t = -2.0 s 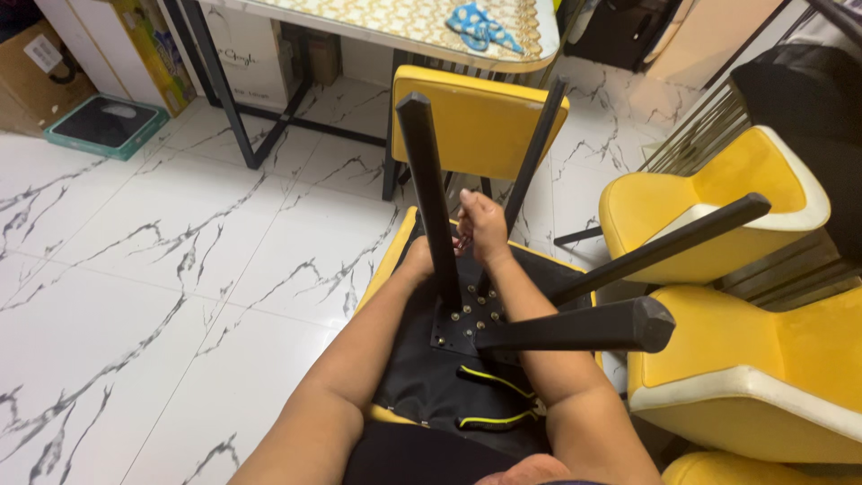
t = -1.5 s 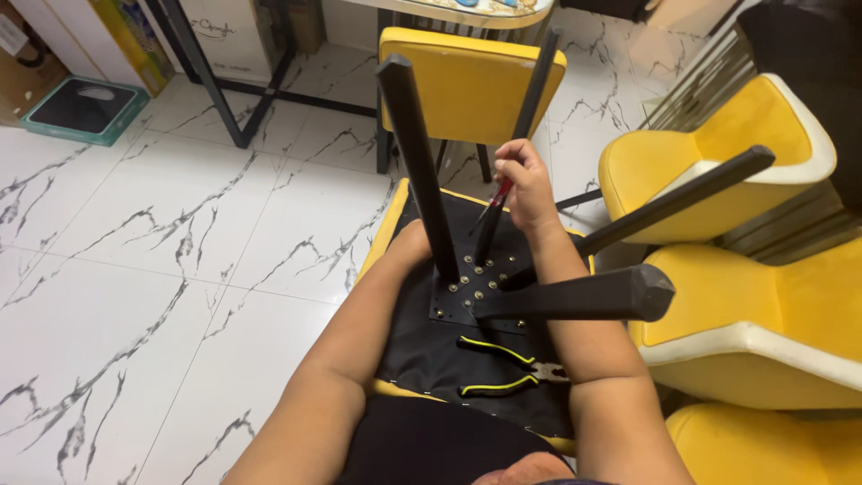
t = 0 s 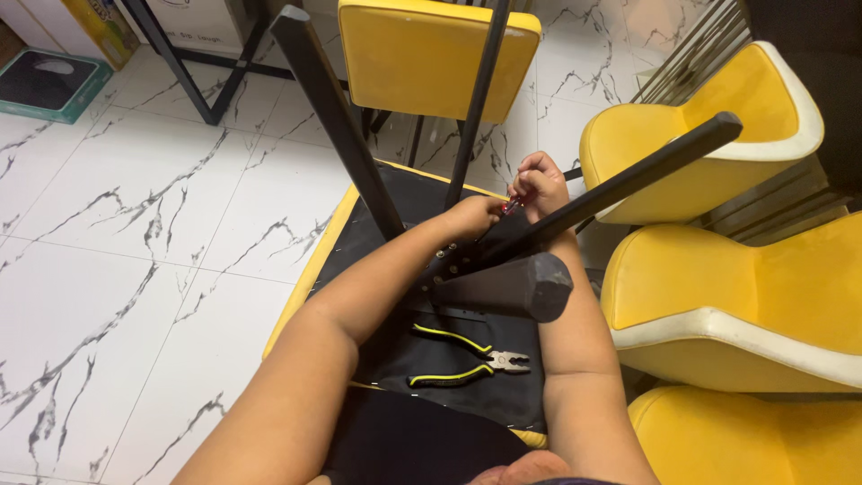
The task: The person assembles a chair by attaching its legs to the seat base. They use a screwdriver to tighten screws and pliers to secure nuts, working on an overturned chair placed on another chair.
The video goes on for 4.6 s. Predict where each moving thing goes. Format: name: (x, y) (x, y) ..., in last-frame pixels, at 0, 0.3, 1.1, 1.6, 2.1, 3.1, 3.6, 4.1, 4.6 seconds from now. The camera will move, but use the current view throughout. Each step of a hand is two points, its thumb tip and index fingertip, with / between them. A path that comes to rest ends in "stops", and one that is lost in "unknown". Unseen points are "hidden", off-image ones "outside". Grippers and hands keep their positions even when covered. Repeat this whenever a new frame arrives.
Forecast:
right hand: (523, 175)/(525, 168) (530, 174)/(527, 172) (530, 171)/(529, 192) (522, 175)/(519, 174) (521, 170)/(512, 193) (529, 165)/(520, 184) (528, 168)/(520, 182) (538, 167)/(529, 177) (536, 166)/(527, 169)

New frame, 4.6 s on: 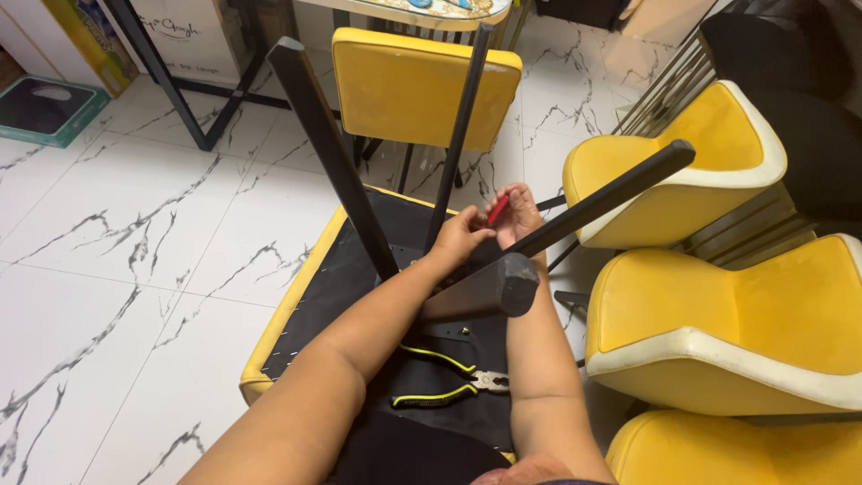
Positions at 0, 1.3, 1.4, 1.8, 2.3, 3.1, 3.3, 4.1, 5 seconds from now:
right hand: (516, 190)/(508, 193) (514, 189)/(506, 204) (510, 187)/(503, 202) (504, 211)/(503, 210) (662, 214)/(666, 212) (484, 211)/(481, 214) (482, 208)/(481, 194) (492, 218)/(490, 207) (485, 215)/(494, 201)

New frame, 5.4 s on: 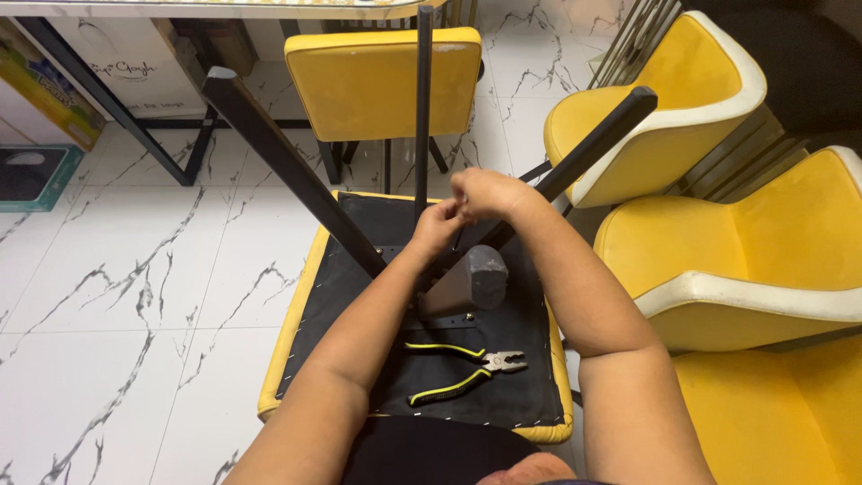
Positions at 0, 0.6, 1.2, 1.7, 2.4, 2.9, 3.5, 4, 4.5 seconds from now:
red-handled screwdriver: (459, 224) (458, 217) (459, 211) (459, 217) (383, 240) (362, 344) (352, 317) (343, 294) (343, 294)
yellow and black pliers: (467, 368) (467, 368) (467, 368) (467, 368) (467, 368) (464, 358) (533, 254) (465, 248) (460, 252)
left hand: (473, 214)/(473, 207) (471, 218)/(472, 209) (477, 222)/(466, 209) (473, 226)/(471, 203) (389, 245)/(386, 219) (370, 314)/(363, 302) (380, 286)/(376, 274) (449, 268)/(452, 263) (445, 274)/(446, 264)
right hand: (465, 212)/(466, 195) (464, 204)/(470, 189) (466, 197)/(474, 188) (460, 198)/(470, 189) (518, 265)/(521, 250) (435, 389)/(429, 365) (507, 260)/(513, 232) (459, 257)/(445, 224) (458, 248)/(443, 217)

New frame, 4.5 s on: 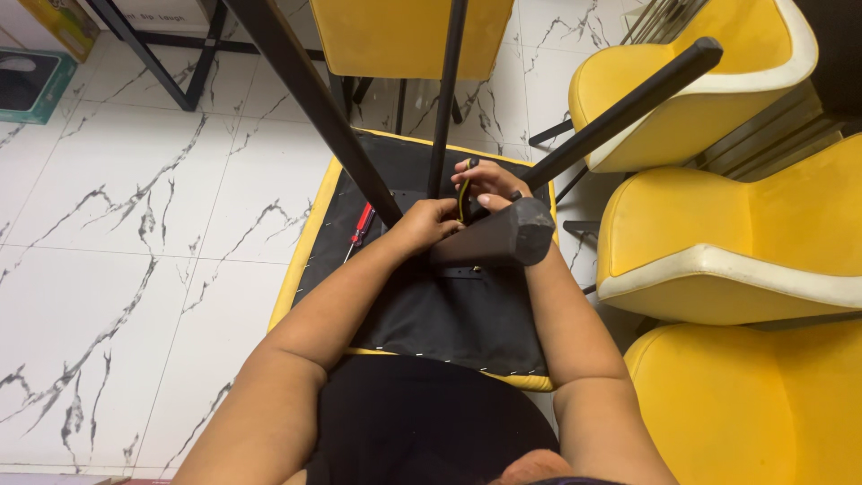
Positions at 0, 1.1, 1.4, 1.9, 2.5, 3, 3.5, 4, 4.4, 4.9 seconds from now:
right hand: (482, 201)/(469, 167) (484, 198)/(469, 154) (487, 197)/(461, 156) (483, 193)/(463, 148) (477, 196)/(464, 151) (486, 198)/(479, 154) (478, 185)/(455, 147) (475, 185)/(457, 142) (483, 200)/(487, 155) (480, 191)/(461, 145)

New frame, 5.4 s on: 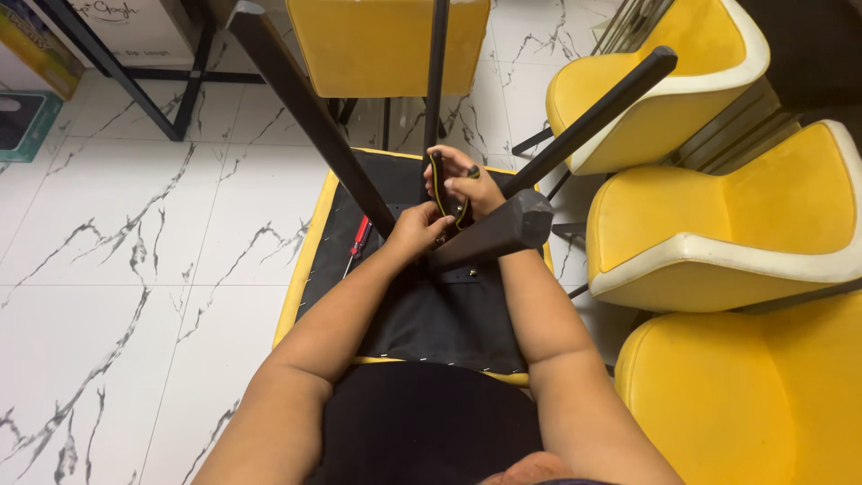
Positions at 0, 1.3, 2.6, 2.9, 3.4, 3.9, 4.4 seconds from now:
right hand: (451, 185)/(434, 151) (467, 203)/(447, 154) (468, 198)/(440, 151) (471, 205)/(470, 156) (468, 199)/(465, 154) (463, 194)/(436, 149) (464, 201)/(458, 156)

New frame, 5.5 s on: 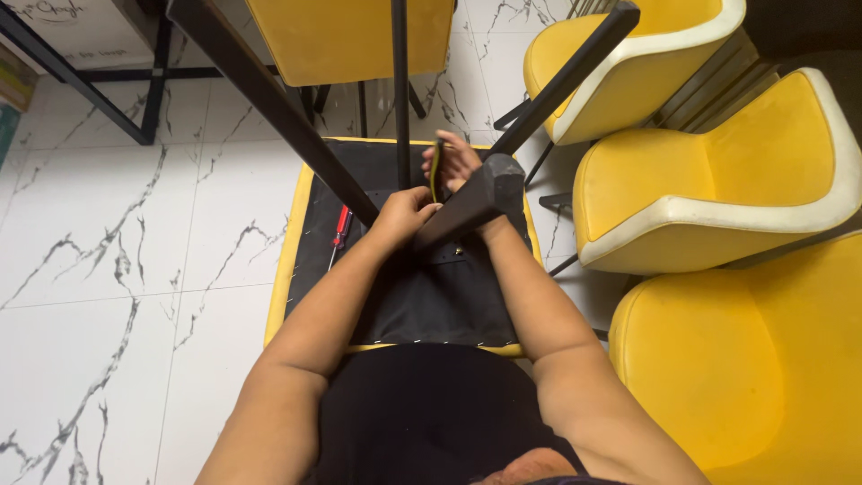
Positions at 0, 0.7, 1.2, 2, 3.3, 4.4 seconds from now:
left hand: (439, 207)/(433, 202) (440, 206)/(431, 205) (435, 204)/(426, 205) (439, 203)/(431, 202) (437, 204)/(429, 202) (442, 202)/(447, 192)
right hand: (446, 185)/(440, 134) (447, 181)/(433, 132) (436, 176)/(415, 129) (443, 173)/(425, 126) (441, 180)/(415, 132) (459, 179)/(457, 138)

